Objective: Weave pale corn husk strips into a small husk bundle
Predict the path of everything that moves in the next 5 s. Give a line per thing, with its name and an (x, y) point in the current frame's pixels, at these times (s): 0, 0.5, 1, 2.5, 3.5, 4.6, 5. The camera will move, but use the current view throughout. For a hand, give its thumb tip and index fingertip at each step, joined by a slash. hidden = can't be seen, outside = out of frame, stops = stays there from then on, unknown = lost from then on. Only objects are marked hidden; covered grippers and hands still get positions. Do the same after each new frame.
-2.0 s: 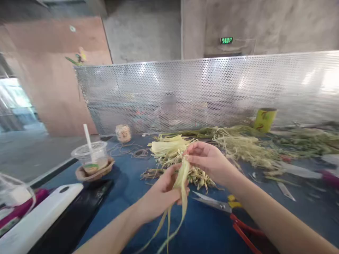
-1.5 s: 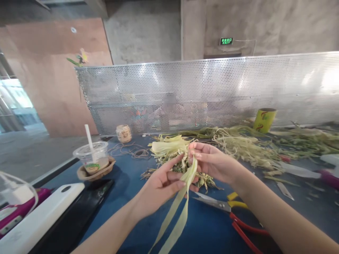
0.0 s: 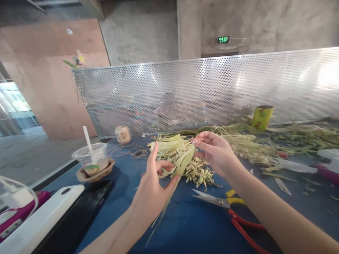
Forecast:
pale corn husk strip bundle: (182, 164) (182, 163) (183, 160) (180, 157) (183, 164) (185, 163) (185, 158)
left hand: (177, 174)/(154, 142) (183, 174)/(152, 146) (183, 174)/(144, 146) (166, 164)/(150, 138) (168, 167)/(152, 140) (176, 167)/(161, 132) (177, 170)/(184, 153)
right hand: (193, 140)/(199, 138) (195, 141)/(202, 138) (198, 137)/(205, 136) (202, 140)/(210, 139) (201, 146)/(212, 144) (198, 145)/(206, 143) (204, 139)/(212, 138)

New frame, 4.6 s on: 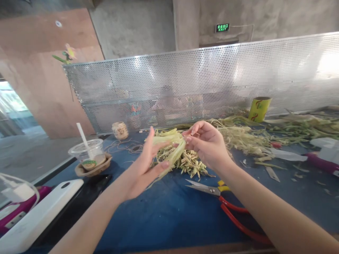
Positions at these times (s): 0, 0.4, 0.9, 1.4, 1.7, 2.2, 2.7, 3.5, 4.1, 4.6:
pale corn husk strip bundle: (174, 155) (174, 150) (163, 145) (132, 134) (131, 138) (137, 148) (158, 149) (182, 167) (171, 164) (176, 167)
left hand: (165, 159)/(152, 126) (166, 162)/(175, 146) (146, 153)/(150, 138) (123, 143)/(122, 131) (121, 145)/(120, 130) (124, 146)/(123, 134) (150, 145)/(150, 131) (167, 160)/(160, 136) (157, 157)/(165, 146) (162, 170)/(173, 165)
right hand: (186, 137)/(195, 135) (192, 131)/(201, 130) (190, 132)/(199, 132) (163, 165)/(161, 164) (141, 183)/(139, 185) (145, 186)/(148, 187) (168, 171)/(168, 171) (173, 177)/(174, 177) (181, 179)/(182, 181) (189, 178)/(188, 182)

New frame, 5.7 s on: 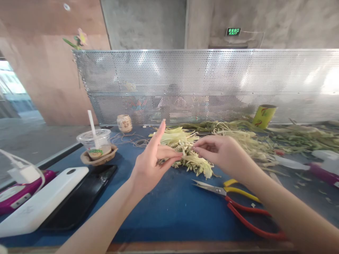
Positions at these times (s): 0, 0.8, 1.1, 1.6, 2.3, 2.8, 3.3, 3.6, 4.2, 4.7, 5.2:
pale corn husk strip bundle: (195, 159) (193, 169) (184, 157) (185, 159) (189, 165) (192, 162) (195, 161) (196, 164) (200, 166) stops
left hand: (179, 158)/(166, 121) (177, 154)/(159, 123) (179, 153)/(162, 127) (179, 152)/(166, 137) (182, 157)/(172, 142) (182, 157)/(172, 141) (183, 158)/(170, 139) (182, 156)/(170, 140) (188, 159)/(175, 143) (190, 161)/(165, 138) (189, 160)/(163, 135)
right hand: (195, 150)/(193, 154) (180, 158)/(179, 156) (184, 160)/(184, 147) (182, 162)/(178, 162) (184, 163)/(182, 162) (189, 157)/(191, 161) (189, 159)/(194, 163) (190, 158)/(195, 162) (192, 158)/(193, 160) (190, 157)/(193, 159) (190, 156)/(191, 155)

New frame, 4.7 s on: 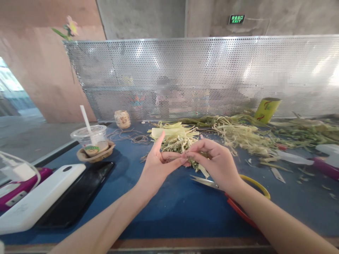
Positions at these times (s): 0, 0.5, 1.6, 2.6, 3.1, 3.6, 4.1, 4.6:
pale corn husk strip bundle: (197, 164) (198, 164) (198, 179) (198, 179) (198, 181) (199, 173) (205, 176) (201, 174)
left hand: (187, 157)/(162, 133) (186, 157)/(159, 130) (187, 167)/(163, 138) (185, 166)/(175, 143) (187, 166)/(178, 141) (183, 158)/(177, 135) (183, 159)/(170, 131) (182, 159)/(180, 134)
right hand: (187, 154)/(190, 156) (188, 152)/(188, 151) (192, 168)/(182, 170) (191, 167)/(186, 170) (194, 169)/(188, 172) (191, 155)/(194, 159) (191, 152)/(197, 159) (189, 153)/(193, 162)

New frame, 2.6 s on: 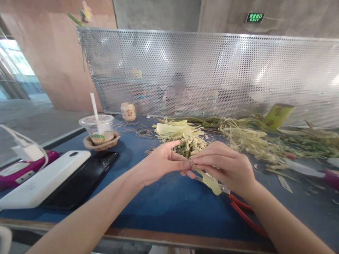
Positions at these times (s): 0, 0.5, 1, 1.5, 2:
pale corn husk strip bundle: (206, 178) (205, 179) (207, 172) (215, 176) (210, 173)
left hand: (193, 163)/(182, 139) (195, 163)/(186, 137) (192, 155)/(186, 131) (191, 155)/(182, 125) (190, 155)/(193, 129)
right hand: (199, 165)/(194, 167) (202, 167)/(197, 170) (201, 153)/(204, 157) (202, 149)/(207, 157) (199, 150)/(201, 160)

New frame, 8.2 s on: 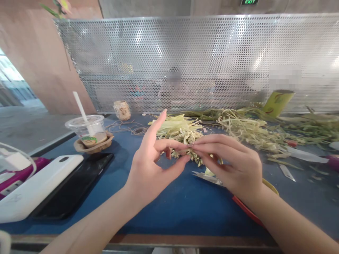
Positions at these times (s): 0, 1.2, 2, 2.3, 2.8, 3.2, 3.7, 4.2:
pale corn husk strip bundle: (207, 167) (221, 173) (210, 155) (207, 156) (206, 156) (201, 154) (202, 158) (207, 156)
left hand: (186, 155)/(164, 112) (180, 153)/(175, 117) (182, 155)/(170, 114) (181, 152)/(159, 106) (191, 158)/(174, 114) (191, 156)/(189, 115) (187, 152)/(164, 109) (189, 155)/(159, 109)
right hand: (202, 153)/(192, 154) (196, 151)/(196, 157) (196, 155)/(194, 153) (195, 155)/(197, 155) (198, 153)/(195, 153) (198, 153)/(194, 156) (196, 157)/(191, 154) (196, 150)/(192, 152)

